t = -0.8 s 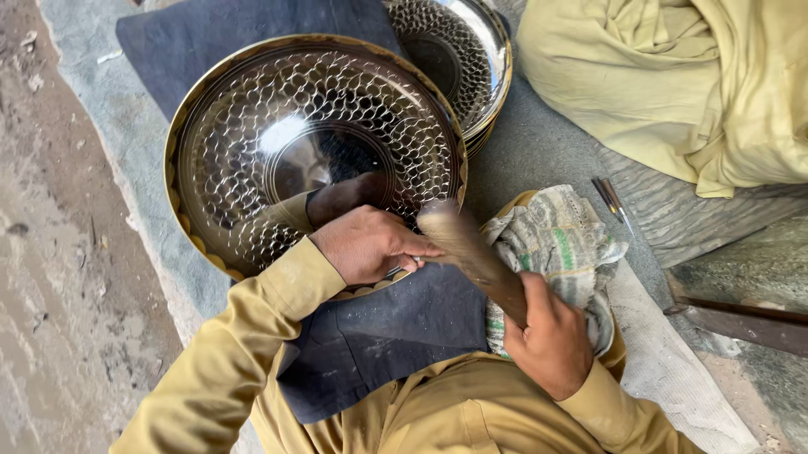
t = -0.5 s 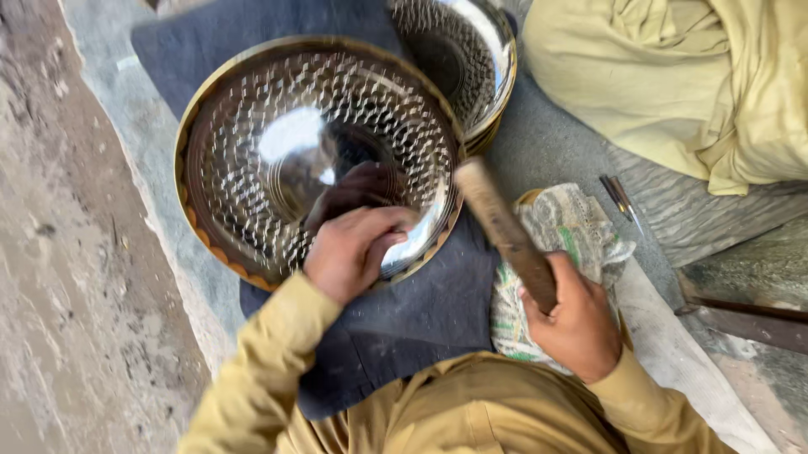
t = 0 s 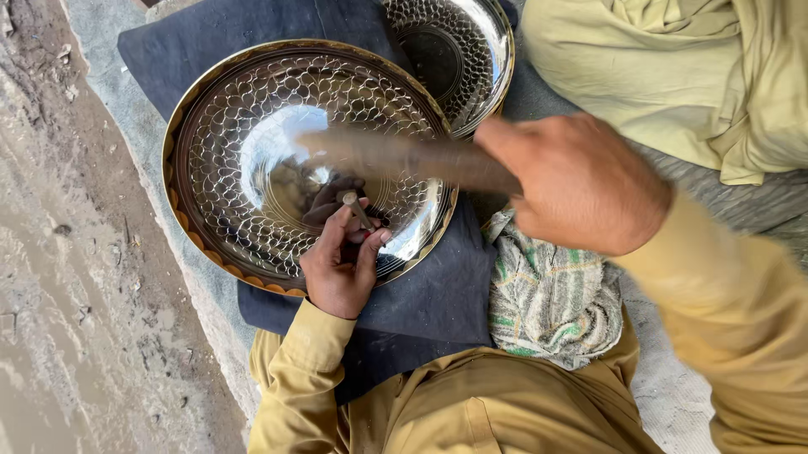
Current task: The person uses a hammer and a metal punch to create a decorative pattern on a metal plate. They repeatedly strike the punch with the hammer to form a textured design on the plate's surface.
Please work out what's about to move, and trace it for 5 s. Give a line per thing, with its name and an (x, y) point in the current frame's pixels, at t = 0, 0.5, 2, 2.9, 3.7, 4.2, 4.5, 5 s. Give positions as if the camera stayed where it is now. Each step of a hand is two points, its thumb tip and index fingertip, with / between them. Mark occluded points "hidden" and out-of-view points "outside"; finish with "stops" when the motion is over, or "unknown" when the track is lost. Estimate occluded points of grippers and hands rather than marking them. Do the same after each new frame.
wooden mallet stick: (417, 158) (482, 169) (476, 214) (438, 185) (463, 248) (447, 214) (450, 176) (424, 182)
small metal punch: (359, 212) (391, 218) hidden (379, 217) (371, 218) (366, 218) (333, 214) (358, 220)
patterned gold-rimmed metal plate: (311, 168) (307, 171) (311, 149) (298, 167) (300, 159) (305, 164) (302, 166) (295, 175)
left hand: (381, 236)/(355, 201) (391, 244)/(390, 201) (376, 237)/(389, 205) (382, 236)/(379, 201) (395, 247)/(422, 227) (369, 234)/(368, 201) (352, 232)/(329, 201) (372, 233)/(363, 203)
right hand: (513, 188)/(492, 140) (529, 237)/(528, 202) (520, 276)/(523, 245) (525, 234)/(510, 195) (496, 297)/(509, 267) (526, 254)/(522, 220) (506, 232)/(507, 182) (533, 228)/(510, 185)

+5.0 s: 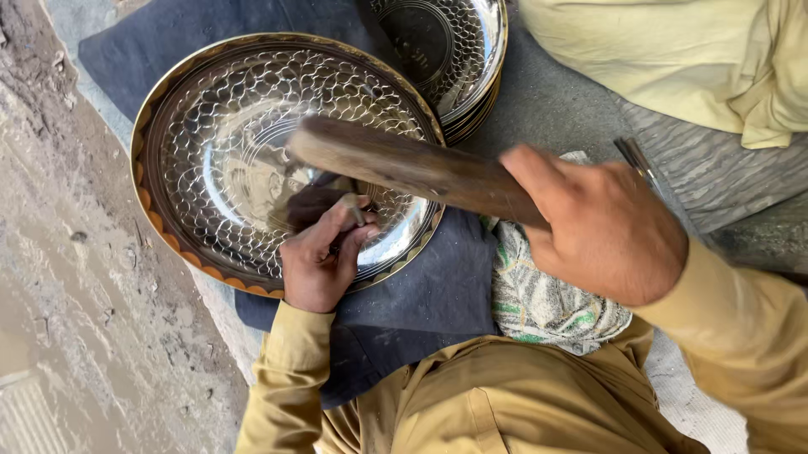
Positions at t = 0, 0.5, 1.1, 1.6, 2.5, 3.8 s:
wooden mallet stick: (423, 170) (485, 205) (428, 172) (386, 143) (451, 154) (606, 324)
small metal punch: (355, 213) (414, 212) (362, 200) (299, 219) (359, 195) hidden
patterned gold-rimmed metal plate: (289, 165) (289, 158) (291, 153) (294, 154) (294, 157) (337, 140)
left hand: (370, 226)/(359, 195) (390, 234)/(421, 203) (364, 220)/(360, 187) (336, 222)/(311, 222) (353, 215)/(359, 182) (261, 339)/(230, 327)
right hand: (542, 217)/(517, 172) (505, 266)/(522, 235) (526, 224)/(515, 191) (484, 184)/(462, 140) (525, 211)/(520, 168) (645, 350)/(627, 301)

